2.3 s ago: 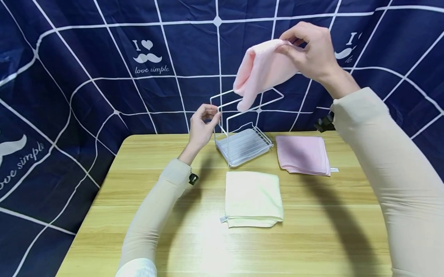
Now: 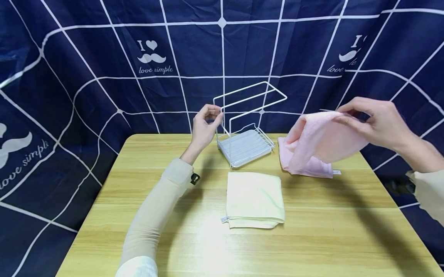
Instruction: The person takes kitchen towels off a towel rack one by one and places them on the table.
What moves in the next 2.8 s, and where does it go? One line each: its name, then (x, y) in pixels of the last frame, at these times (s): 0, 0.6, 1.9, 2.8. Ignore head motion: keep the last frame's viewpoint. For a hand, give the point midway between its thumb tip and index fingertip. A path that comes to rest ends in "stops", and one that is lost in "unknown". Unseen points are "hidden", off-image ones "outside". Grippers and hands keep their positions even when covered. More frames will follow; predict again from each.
pink kitchen towel: (325, 140) (326, 162) (346, 212) hidden
right hand: (344, 116) (345, 147) (361, 197) unknown

